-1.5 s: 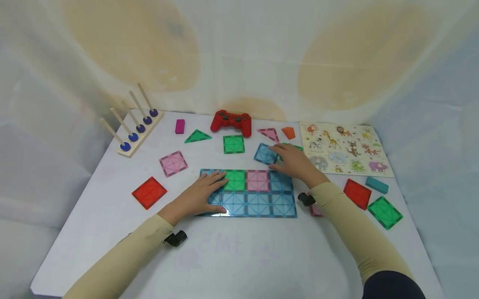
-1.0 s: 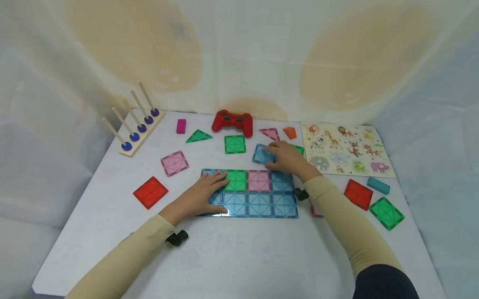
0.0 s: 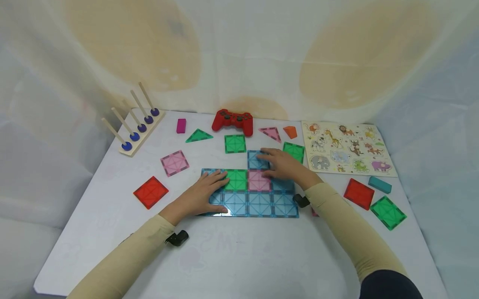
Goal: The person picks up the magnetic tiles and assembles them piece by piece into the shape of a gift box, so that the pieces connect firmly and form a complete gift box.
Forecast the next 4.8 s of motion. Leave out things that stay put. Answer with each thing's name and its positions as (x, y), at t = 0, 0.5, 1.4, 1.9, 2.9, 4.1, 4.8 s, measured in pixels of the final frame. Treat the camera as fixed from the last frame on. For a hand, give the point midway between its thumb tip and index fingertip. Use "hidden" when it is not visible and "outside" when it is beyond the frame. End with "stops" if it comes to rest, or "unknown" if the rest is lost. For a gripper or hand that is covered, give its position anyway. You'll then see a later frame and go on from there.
magnetic tile box assembly: (249, 192) (249, 192) (249, 192) (249, 192) (249, 192) (241, 178) (241, 178)
blue square magnetic tile: (259, 159) (258, 159) (258, 159) (258, 159) (258, 159) (253, 150) (252, 149)
green square magnetic tile: (235, 144) (235, 144) (236, 143) (229, 151) (235, 159) (231, 149) (231, 148)
right hand: (260, 166) (266, 186) unknown

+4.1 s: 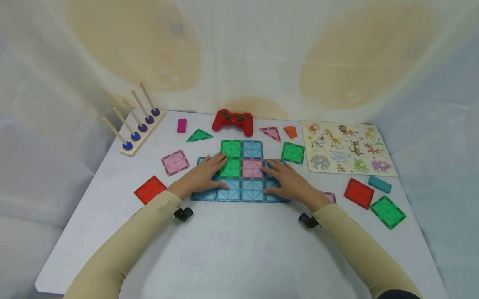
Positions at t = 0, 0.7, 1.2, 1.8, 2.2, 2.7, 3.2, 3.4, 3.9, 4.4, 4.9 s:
red square magnetic tile: (358, 194) (358, 194) (357, 191) (319, 188) (283, 197) (269, 203) (271, 202) (263, 206) (253, 213) stops
right hand: (264, 180) (334, 189) (346, 190) (312, 187) (275, 199) (260, 204) (267, 204) (260, 209) (249, 216) (251, 213) (262, 213)

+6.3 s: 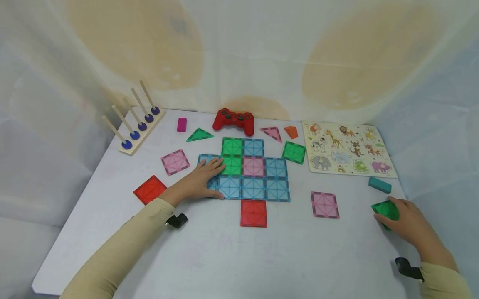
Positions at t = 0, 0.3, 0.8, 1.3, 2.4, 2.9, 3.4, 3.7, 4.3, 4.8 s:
green square magnetic tile: (388, 213) (386, 212) (361, 200) (303, 190) (233, 209) (231, 209) (233, 208) (230, 209) (226, 212) (226, 212)
right hand: (382, 206) (384, 208) (355, 195) (298, 188) (226, 208) (223, 208) (236, 209) (233, 210) (227, 214) (231, 211)

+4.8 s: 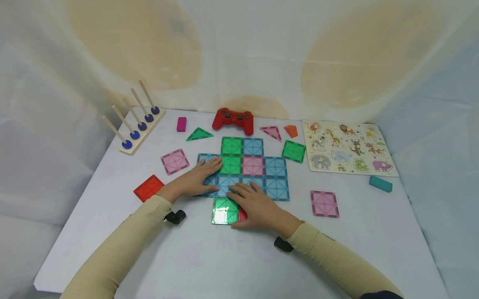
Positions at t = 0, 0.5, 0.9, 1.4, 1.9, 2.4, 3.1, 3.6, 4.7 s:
blue square magnetic tile: (253, 146) (253, 146) (253, 146) (253, 146) (253, 146) (253, 146) (253, 146) (253, 146) (262, 153)
red square magnetic tile: (249, 213) (249, 213) (249, 213) (249, 213) (252, 213) (254, 206) (255, 197) (253, 196) (249, 201)
green square magnetic tile: (225, 211) (226, 212) (226, 212) (226, 212) (226, 212) (226, 205) (227, 197) (228, 196) (223, 194)
right hand: (230, 210) (252, 201) (275, 191) (284, 187) (284, 187) (283, 183) (268, 183) (266, 178) (271, 161)

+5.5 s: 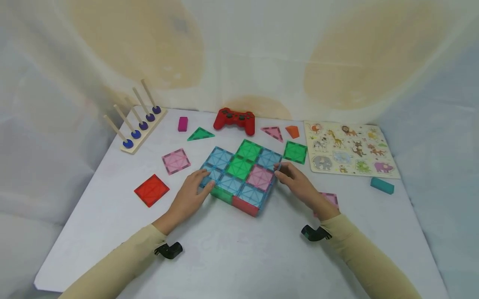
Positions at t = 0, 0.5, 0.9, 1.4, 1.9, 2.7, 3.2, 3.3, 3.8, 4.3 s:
blue square magnetic tile: (269, 159) (277, 170) (277, 169) (278, 176) (280, 188) (281, 191) (281, 191) (281, 191) (282, 189) (279, 188)
green square magnetic tile: (249, 150) (259, 156) (259, 156) (266, 160) (275, 168) (276, 168) (276, 168) (276, 168) (276, 165) (272, 164)
red square magnetic tile: (245, 206) (236, 207) (235, 207) (226, 203) (218, 191) stops
green square magnetic tile: (222, 194) (217, 190) (217, 191) (215, 183) (216, 166) stops
left hand: (213, 178) (213, 169) (212, 179) (212, 169) (217, 157) (215, 141) (215, 138) (215, 138) (215, 137) (220, 148)
right hand: (276, 169) (278, 181) (281, 178) (278, 189) (273, 199) (293, 173) (290, 173) (290, 172) (291, 169) (284, 172)

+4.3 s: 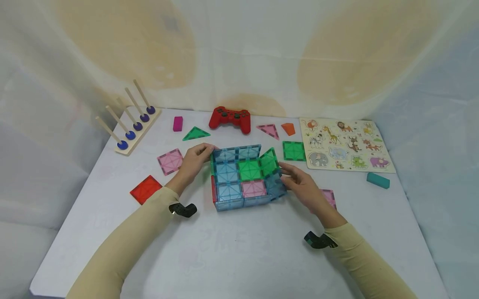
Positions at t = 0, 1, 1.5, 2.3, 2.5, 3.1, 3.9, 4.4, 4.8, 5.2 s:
magnetic tile box assembly: (240, 180) (241, 178) (239, 170) (239, 164) stops
blue square magnetic tile: (275, 186) (269, 186) (266, 178) (266, 171) stops
green square magnetic tile: (269, 162) (263, 162) (263, 154) (263, 150) (264, 149) (265, 149) (265, 149) (265, 149) (265, 149) hidden
red square magnetic tile: (214, 190) (215, 192) (212, 180) (213, 173) (214, 171) stops
green square magnetic tile: (212, 164) (213, 166) (212, 156) (214, 149) stops
pink square magnetic tile: (324, 201) (324, 201) (324, 201) (324, 201) (324, 201) (324, 201) (323, 200) (309, 184) (290, 159) (268, 145)
left hand: (216, 147) (214, 156) (214, 149) (214, 158) (215, 156) (216, 164) stops
right hand: (281, 170) (270, 182) (267, 175) (266, 170) (267, 169) (287, 182) (322, 202) (309, 186) (290, 162) (268, 147)

